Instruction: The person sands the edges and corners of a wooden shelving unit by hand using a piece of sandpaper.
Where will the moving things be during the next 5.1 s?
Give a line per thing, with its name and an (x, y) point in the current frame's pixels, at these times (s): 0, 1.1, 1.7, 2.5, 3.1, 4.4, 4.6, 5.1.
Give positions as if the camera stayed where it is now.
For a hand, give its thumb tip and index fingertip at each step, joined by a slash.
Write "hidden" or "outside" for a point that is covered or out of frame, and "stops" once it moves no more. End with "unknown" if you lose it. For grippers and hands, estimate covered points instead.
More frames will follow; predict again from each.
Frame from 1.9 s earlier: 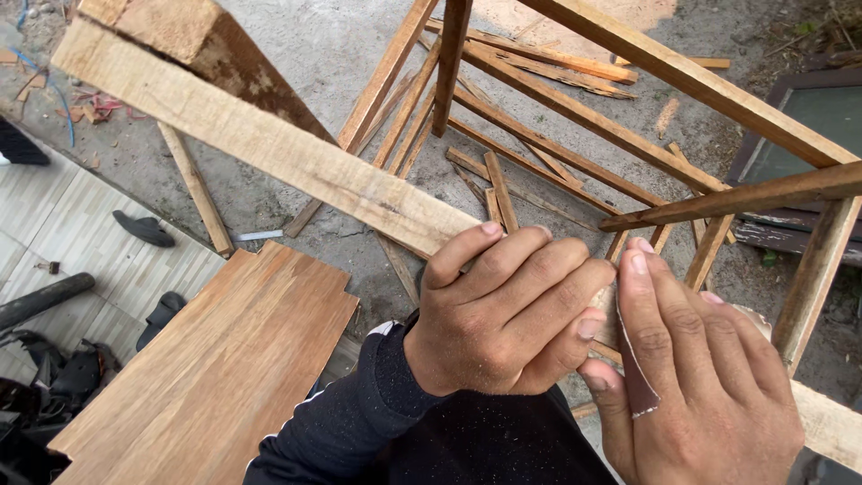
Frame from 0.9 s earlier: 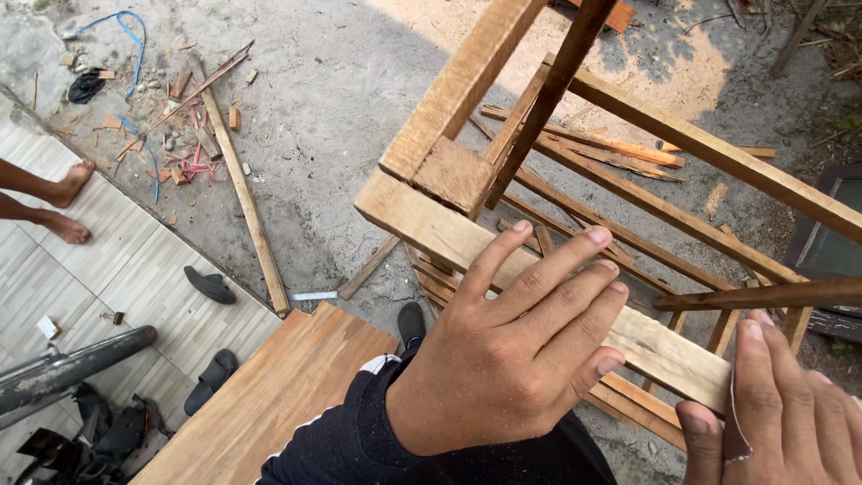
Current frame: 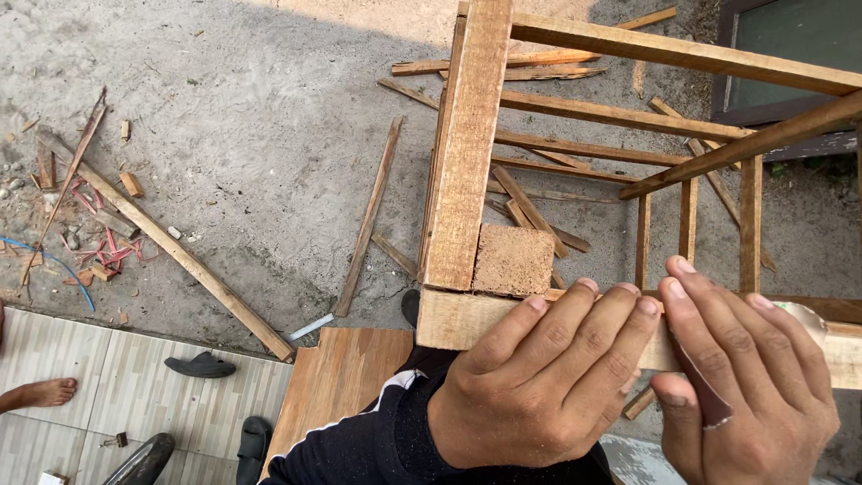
piece of sandpaper: (734, 357) (759, 353) (515, 402) (502, 407) (567, 431) (261, 428) (260, 427) (277, 465)
left hand: (632, 365)/(647, 295) (639, 360)/(636, 294) (337, 479)/(447, 319) (194, 306)/(339, 299) (266, 346)/(364, 325) (223, 311)/(324, 319) (224, 311)/(319, 321) (182, 332)/(287, 350)
right hand: (656, 355)/(666, 291) (682, 352)/(697, 291) (464, 398)/(511, 323) (418, 408)/(467, 330) (503, 431)/(537, 354) (157, 453)/(257, 367) (153, 448)/(249, 369) (169, 470)/(257, 410)

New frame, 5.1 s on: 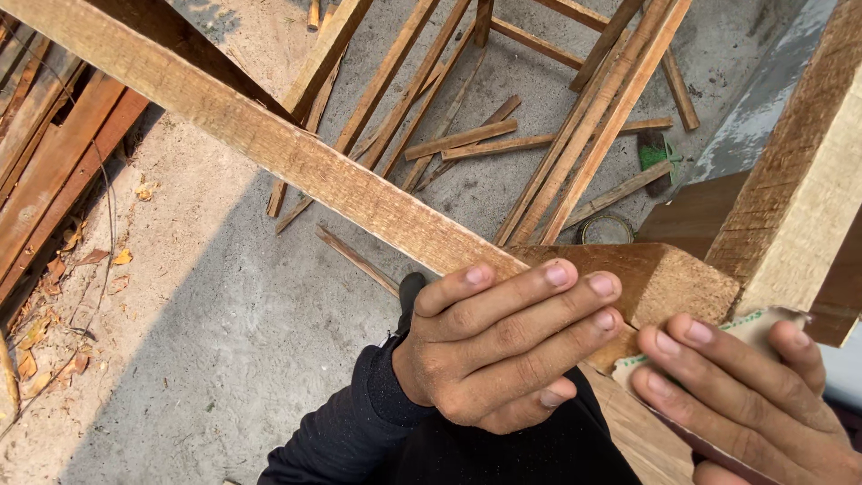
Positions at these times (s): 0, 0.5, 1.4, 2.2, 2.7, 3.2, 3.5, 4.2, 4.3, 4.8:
piece of sandpaper: (714, 370) (691, 438) (668, 352) (708, 342) (453, 230) (546, 270) (530, 280) (561, 293) (521, 277) (504, 285)
left hand: (567, 395)/(608, 316) (490, 341)/(535, 286) (510, 351)/(524, 258) (505, 348)/(513, 272) (347, 219)/(358, 171) (350, 236)/(362, 180) (339, 233)/(371, 178) (323, 236)/(359, 183) (324, 238)/(362, 183) (345, 248)/(380, 194)
right hand: (687, 464)/(642, 379) (639, 445)/(655, 362) (536, 343)/(584, 261) (606, 326)/(638, 266) (401, 217)/(434, 176) (449, 251)/(493, 190) (433, 278)/(481, 218) (476, 290)/(511, 239) (438, 287)/(470, 238) (450, 269)/(496, 226)

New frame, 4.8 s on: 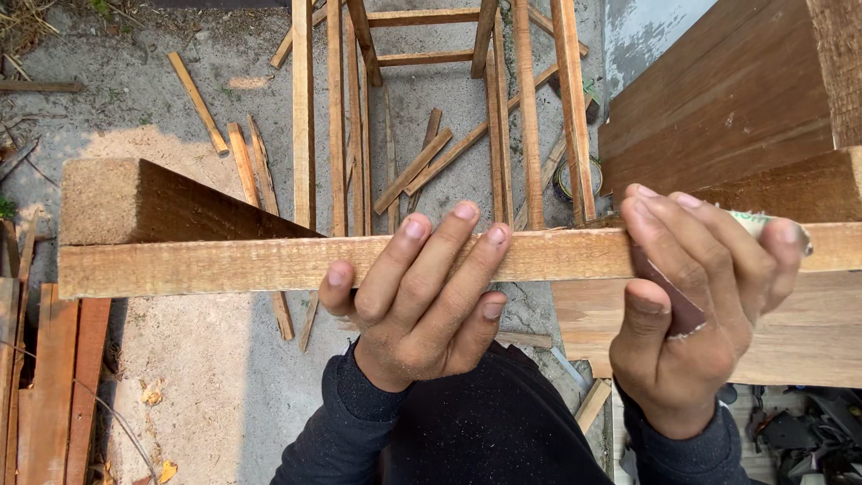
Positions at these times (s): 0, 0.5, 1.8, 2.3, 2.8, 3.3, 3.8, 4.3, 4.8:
piece of sandpaper: (700, 263) (637, 252) (565, 262) (496, 248) (481, 246) (518, 253) (522, 267) (474, 289) (502, 291)
left hand: (503, 303)/(500, 234) (482, 299)/(481, 235) (394, 293)/(381, 229) (369, 291)/(361, 226) (402, 300)/(402, 226) (397, 280)/(399, 221) (407, 281)/(411, 225) (403, 292)/(407, 238) (332, 304)/(337, 256)
right hand: (643, 273)/(632, 212) (583, 248)/(586, 206) (497, 260)/(508, 198) (423, 248)/(437, 186) (430, 253)/(437, 203) (495, 245)/(494, 205) (495, 261)/(492, 215) (429, 292)/(440, 229) (462, 293)/(458, 235)

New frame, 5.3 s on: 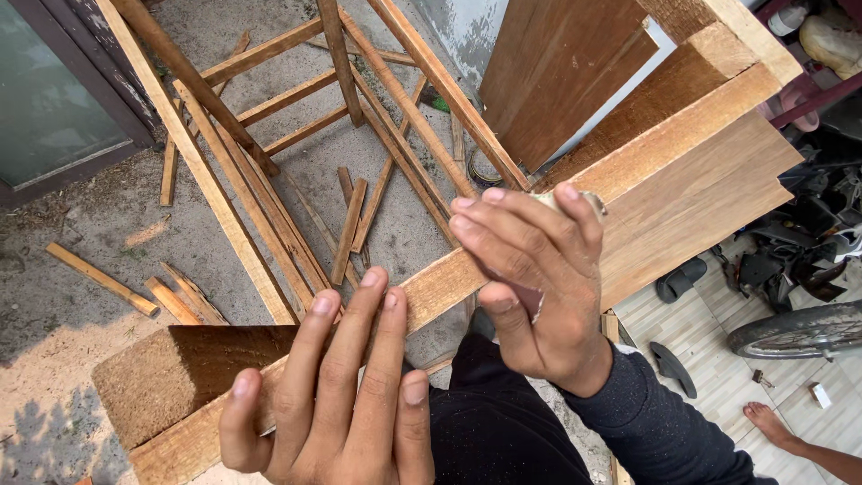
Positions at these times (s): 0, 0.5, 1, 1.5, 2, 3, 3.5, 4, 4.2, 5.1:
piece of sandpaper: (532, 253) (561, 241) (543, 246) (559, 214) (524, 240) (513, 154) outside outside (375, 10) outside
left hand: (412, 368)/(382, 306) (473, 384)/(421, 301) (472, 370)/(420, 310) (482, 373)/(440, 312) (504, 397)/(461, 340) (596, 250)/(580, 263) (574, 244)/(573, 265) (523, 131)/(475, 150) (473, 54)/(401, 115) outside
right hand: (487, 292)/(458, 229) (504, 304)/(476, 252) (491, 328)/(454, 277) (526, 300)/(482, 254) (531, 277)/(473, 249) (545, 188)/(478, 199) outside/(367, 46) (434, 27)/(386, 59) (435, 50)/(381, 74) outside

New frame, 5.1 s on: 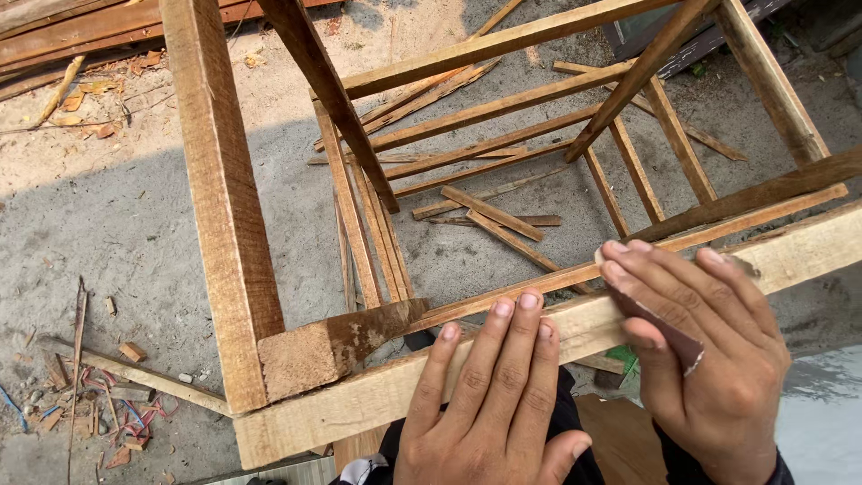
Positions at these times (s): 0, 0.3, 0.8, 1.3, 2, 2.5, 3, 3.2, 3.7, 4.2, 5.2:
piece of sandpaper: (667, 307) (662, 284) (784, 235) (773, 228) outside outside outside outside outside outside outside
left hand: (588, 438)/(545, 332) (623, 395)/(568, 292) (618, 329)/(553, 273) (641, 316)/(573, 248) (741, 335)/(676, 241) (805, 265)/(762, 188) (816, 263)/(754, 196) (818, 264)/(754, 196) (804, 265)/(740, 210) outside/(848, 172) outside
right hand: (624, 311)/(610, 274) (622, 305)/(607, 257) (742, 237)/(722, 211) (749, 234)/(721, 208) outside/(845, 166) (858, 225)/(857, 160) outside (814, 256)/(800, 197) (851, 234)/(830, 176) outside outside

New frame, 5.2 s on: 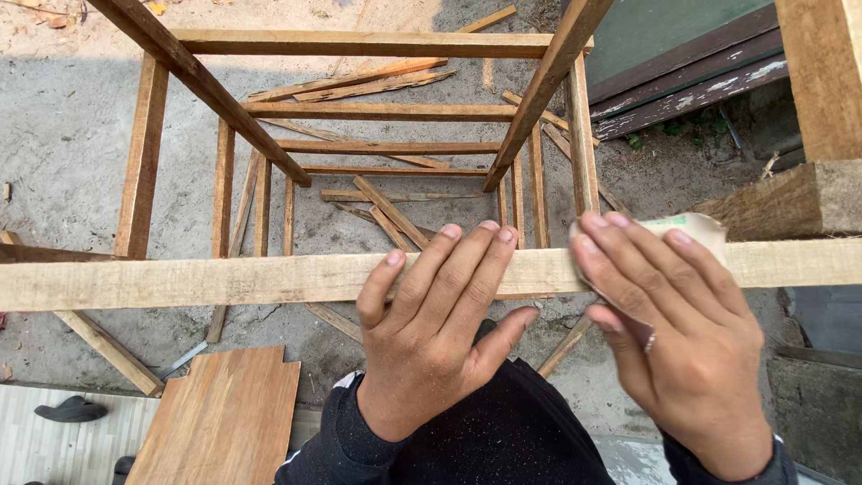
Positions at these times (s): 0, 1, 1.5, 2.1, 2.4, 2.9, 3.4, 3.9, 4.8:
piece of sandpaper: (649, 263) (633, 235) (748, 207) (783, 229) (789, 203) (798, 195) (824, 127) (810, 133) (804, 67)
left hand: (537, 311)/(508, 241) (545, 318)/(509, 244) (651, 276)/(630, 207) (641, 285)/(617, 235) (637, 290)/(606, 236) (769, 309)/(712, 231) (825, 256)/(726, 201) (849, 266)/(738, 204) outside/(790, 143)
right hand: (577, 300)/(577, 236) (575, 285)/(577, 221) (678, 280)/(674, 211) (773, 263)/(750, 219) (762, 251)/(758, 199) (794, 257)/(776, 217) outside/(814, 173) (858, 205)/(816, 184) (837, 145)/(792, 135)

